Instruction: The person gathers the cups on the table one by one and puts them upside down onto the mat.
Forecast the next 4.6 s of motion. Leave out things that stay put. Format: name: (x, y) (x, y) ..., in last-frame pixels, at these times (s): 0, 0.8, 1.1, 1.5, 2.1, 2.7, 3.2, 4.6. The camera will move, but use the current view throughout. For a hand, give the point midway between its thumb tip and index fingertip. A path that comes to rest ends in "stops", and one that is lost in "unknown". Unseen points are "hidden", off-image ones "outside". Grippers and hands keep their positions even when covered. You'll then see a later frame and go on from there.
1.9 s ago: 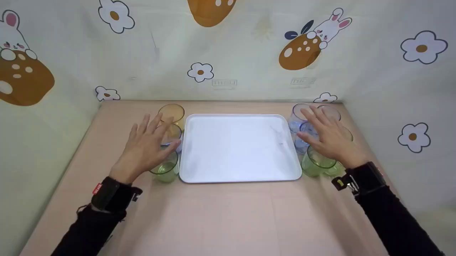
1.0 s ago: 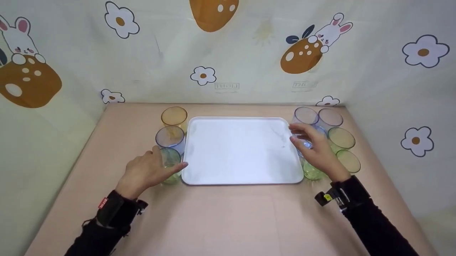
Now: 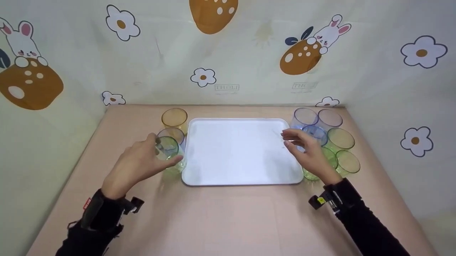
green translucent cup: (171, 154) (184, 137) (190, 132) (199, 130) (214, 129) (229, 132) (239, 134) (244, 142)
left hand: (165, 151) (177, 134) (181, 128) (189, 126) (202, 126) (215, 130) (225, 132) (229, 142)
right hand: (281, 140) (284, 136) (280, 134) (274, 134) (269, 134) (261, 132) (252, 131) (250, 135)

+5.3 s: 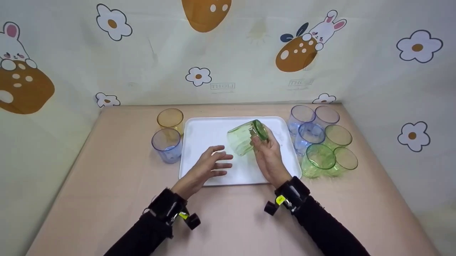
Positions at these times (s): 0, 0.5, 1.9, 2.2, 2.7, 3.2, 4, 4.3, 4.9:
green translucent cup: (247, 137) (260, 131) (271, 123) stops
blue translucent cup: (167, 145) (167, 145) (167, 145) (167, 145) (167, 145) (166, 145) (166, 145) (162, 142) (173, 136)
left hand: (223, 152) (204, 159) (157, 148) (158, 147) (161, 146) (164, 144) (162, 143) (158, 140) (165, 136)
right hand: (253, 131) (262, 125) (272, 118) (273, 118) (273, 121) (273, 122) (277, 127) (278, 127) (283, 124)

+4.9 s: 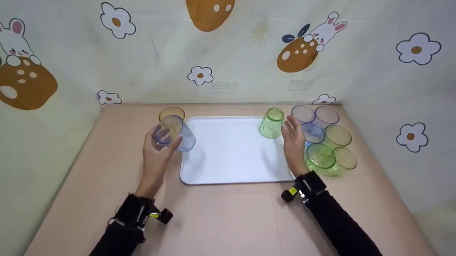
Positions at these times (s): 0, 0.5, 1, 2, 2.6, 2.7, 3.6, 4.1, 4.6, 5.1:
blue translucent cup: (175, 134) (185, 131) (196, 128) (223, 125) (239, 125) (241, 125) (247, 129) (247, 132) (247, 128) (247, 127)
left hand: (167, 133) (172, 132) (183, 130) (208, 126) (224, 126) (227, 127) (235, 132) (234, 136) (234, 145) (231, 156)
right hand: (284, 123) (283, 125) (277, 128) (262, 132) (255, 131) (254, 130) (249, 129) (249, 130) (253, 126) (251, 124)

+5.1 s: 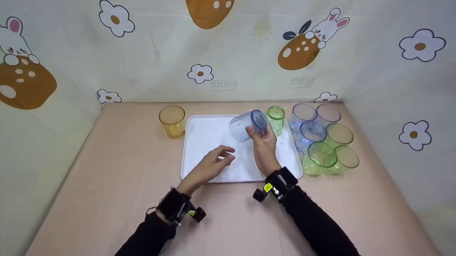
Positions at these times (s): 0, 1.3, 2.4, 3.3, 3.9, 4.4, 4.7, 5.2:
left hand: (232, 155) (199, 162) (189, 157) (184, 151) (169, 139) (163, 134) (161, 129) (159, 123)
right hand: (251, 122) (245, 120) (245, 116) (249, 115) (252, 115) (250, 123) (243, 131) (235, 147)

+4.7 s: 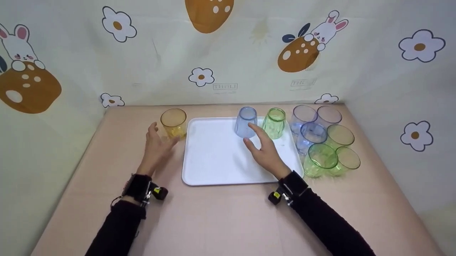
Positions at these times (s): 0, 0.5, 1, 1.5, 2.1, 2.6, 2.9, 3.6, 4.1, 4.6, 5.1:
amber translucent cup: (175, 124) (175, 124) (175, 124) (175, 124) (173, 124) (177, 119) (184, 118) (206, 123) (219, 128) (229, 133) (231, 133)
left hand: (163, 132) (161, 125) (168, 121) (170, 122) (168, 123) (167, 118) (172, 117) (194, 120) (205, 126) (215, 129) (217, 133)
right hand: (244, 133) (236, 149) (234, 157) (234, 157) (237, 154) (238, 152) (238, 150) (235, 142) (233, 136) (229, 135) (229, 136)

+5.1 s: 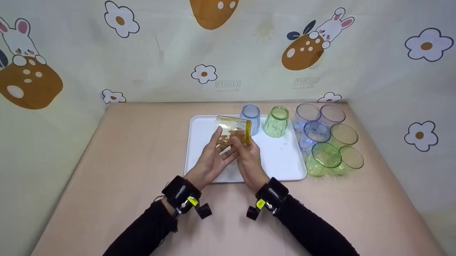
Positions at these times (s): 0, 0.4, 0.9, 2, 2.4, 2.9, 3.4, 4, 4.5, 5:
amber translucent cup: (234, 131) (234, 128) (234, 132) (227, 133) (225, 130) (222, 126) stops
left hand: (219, 130) (212, 139) (200, 141) (171, 145) (170, 148) (172, 149) stops
right hand: (232, 134) (232, 133) (232, 136) (226, 133) (223, 132) (220, 128) (220, 126) (222, 127) (227, 127) (236, 129)

